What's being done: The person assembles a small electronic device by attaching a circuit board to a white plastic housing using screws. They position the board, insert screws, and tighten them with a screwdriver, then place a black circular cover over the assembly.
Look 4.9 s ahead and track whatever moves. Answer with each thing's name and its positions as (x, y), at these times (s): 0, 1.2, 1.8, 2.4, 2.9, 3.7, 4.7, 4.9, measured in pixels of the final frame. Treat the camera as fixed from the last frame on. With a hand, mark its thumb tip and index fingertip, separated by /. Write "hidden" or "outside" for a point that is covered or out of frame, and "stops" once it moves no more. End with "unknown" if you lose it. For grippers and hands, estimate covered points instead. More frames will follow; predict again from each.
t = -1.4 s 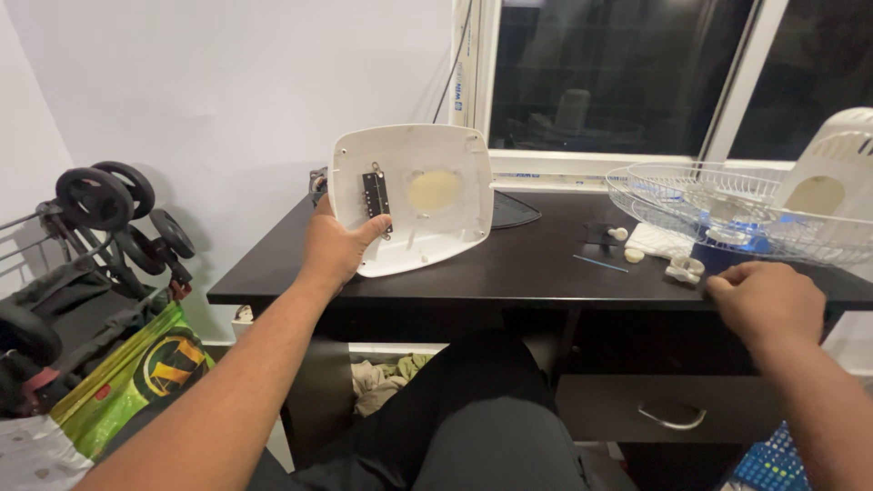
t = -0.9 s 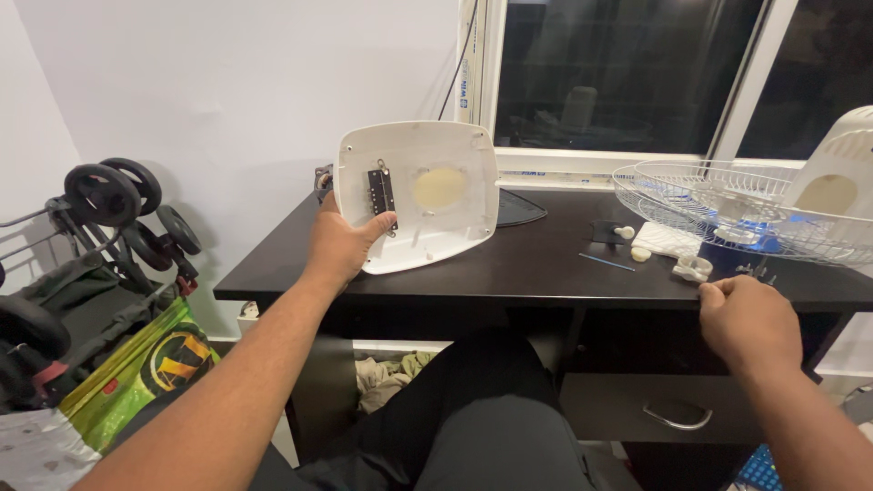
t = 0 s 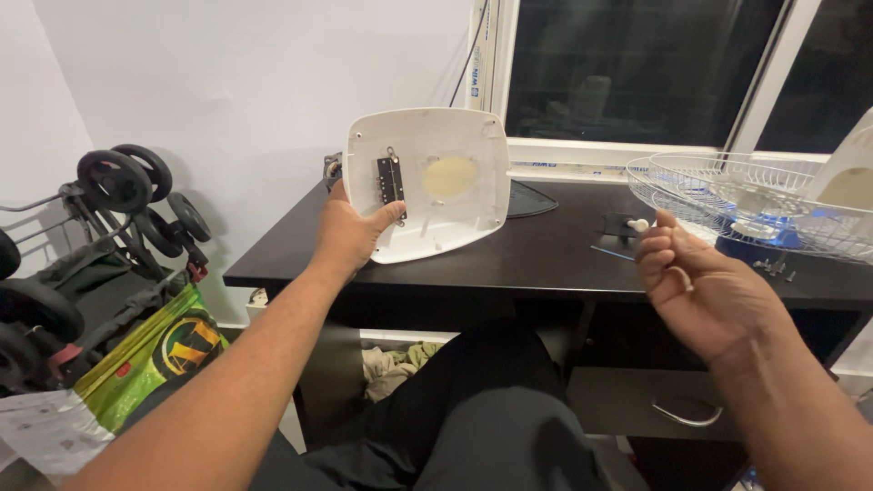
small metal screw: (660, 218) (672, 274) stops
small metal screw: hidden hidden hidden hidden hidden (673, 264) (634, 264) (637, 264)
right hand: (677, 225)/(657, 217) (743, 250)/(748, 253) (772, 255)/(785, 265) (755, 265)/(762, 269) (763, 278)/(792, 288) (678, 272)/(686, 264) (636, 268)/(647, 258) (639, 264)/(651, 259)

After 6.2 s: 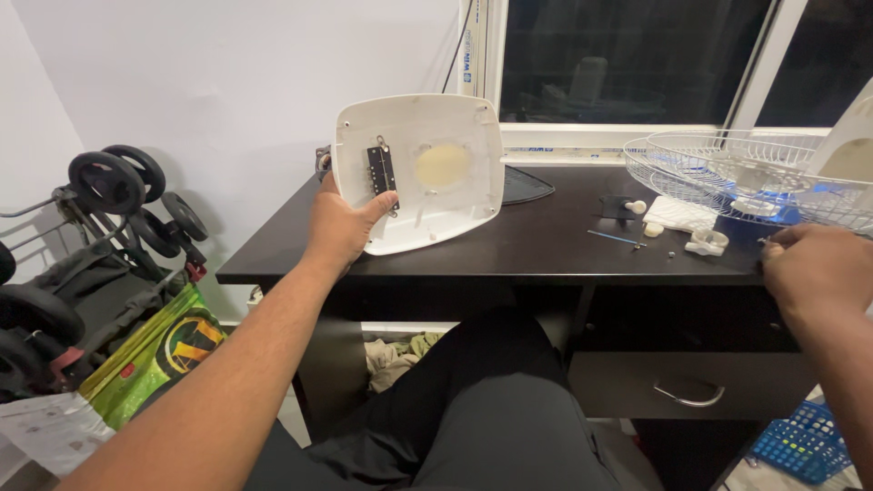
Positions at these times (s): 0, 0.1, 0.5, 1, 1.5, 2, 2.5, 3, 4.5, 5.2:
small metal screw: hidden hidden hidden (761, 239) (486, 208) (391, 215) stops
right hand: (770, 247)/(777, 253) (770, 244)/(778, 248) (775, 246)/(779, 250) (767, 237)/(772, 241) (484, 212)/(493, 211) (397, 216)/(398, 216) (392, 215)/(396, 216) (391, 213)/(397, 218) (387, 207)/(402, 216) (387, 218)/(397, 217)

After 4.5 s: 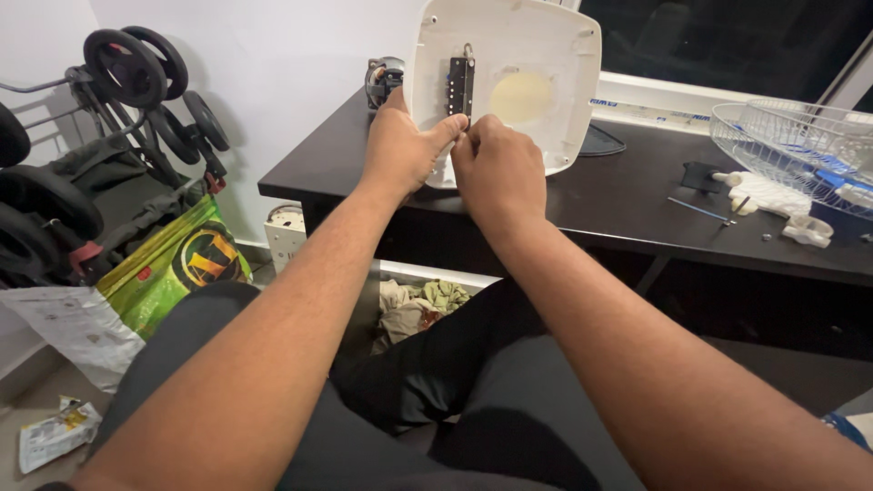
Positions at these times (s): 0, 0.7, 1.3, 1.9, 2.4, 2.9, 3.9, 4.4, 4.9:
right hand: (461, 133)/(473, 147) (459, 146)/(469, 146) (458, 147)/(469, 146) (465, 142)/(471, 144) (457, 134)/(471, 141) (456, 133)/(467, 142) (455, 132)/(467, 142) (472, 134)/(483, 148) (754, 228)/(778, 225)

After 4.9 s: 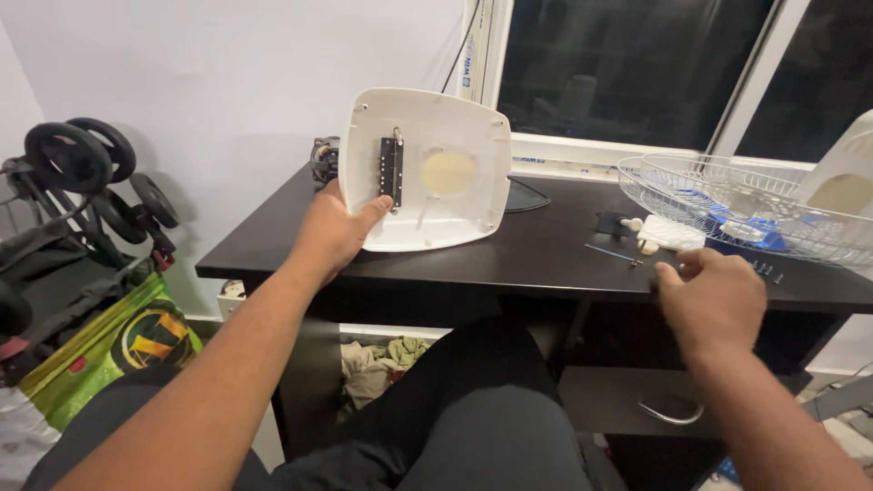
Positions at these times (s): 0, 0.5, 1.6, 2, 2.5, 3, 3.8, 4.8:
small metal screw: (668, 266) (668, 264) (571, 233) (427, 162) (394, 126) (387, 126) (385, 128) (391, 134)
left hand: (386, 203)/(377, 189) (387, 202)/(374, 192) (382, 202)/(374, 187) (380, 203)/(373, 188) (380, 203)/(374, 183) (395, 173)/(375, 156) (395, 192)/(369, 161) (396, 191)/(371, 165)
right hand: (659, 265)/(678, 260) (675, 272)/(683, 269) (577, 239)/(580, 244) (442, 153)/(440, 157) (406, 126)/(403, 128) (400, 129)/(396, 125) (396, 125)/(389, 119) (400, 140)/(406, 132)

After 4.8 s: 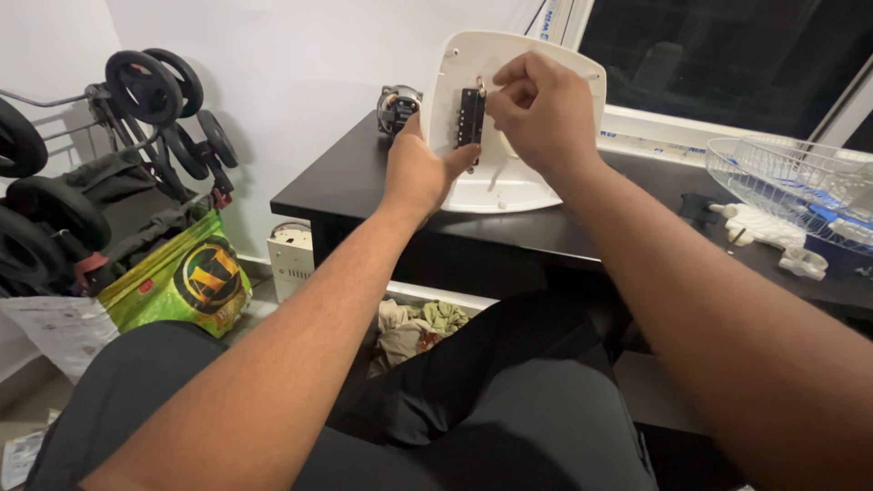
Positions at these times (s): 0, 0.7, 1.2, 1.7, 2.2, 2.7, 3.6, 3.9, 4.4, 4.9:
right hand: (493, 97)/(500, 89) (488, 88)/(492, 86) (484, 90)/(490, 88) (484, 78)/(496, 90) (487, 90)/(489, 86) (484, 75)/(500, 91) (492, 78)/(502, 85) (501, 60)/(512, 75) (590, 118)/(583, 113) (711, 226)/(709, 211)

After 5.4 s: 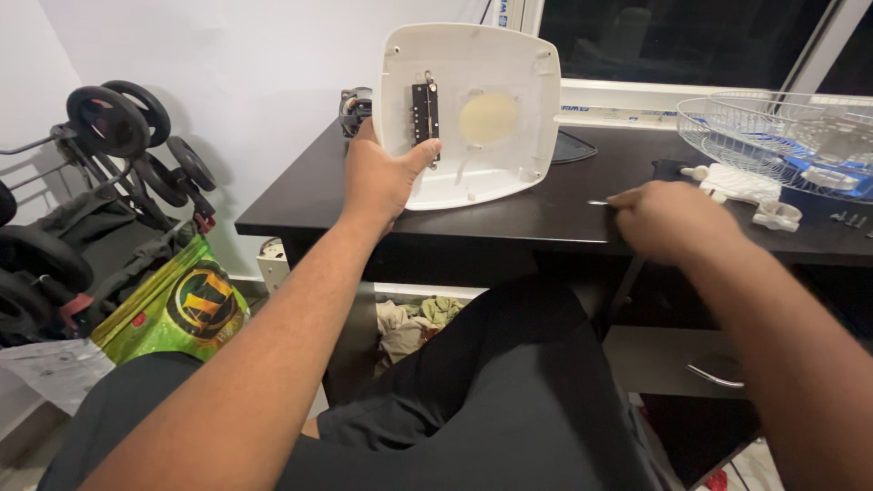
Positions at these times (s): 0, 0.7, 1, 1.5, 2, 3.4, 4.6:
thin metal screwdriver: (614, 205) (544, 237) (492, 186) (447, 171) (449, 166) (436, 169) (435, 180)
right hand: (634, 217)/(615, 205) (539, 241)/(542, 235) (485, 186)/(492, 196) (454, 168)/(453, 180) (454, 169)/(453, 169) (445, 158)/(456, 169) (446, 169)/(451, 180)

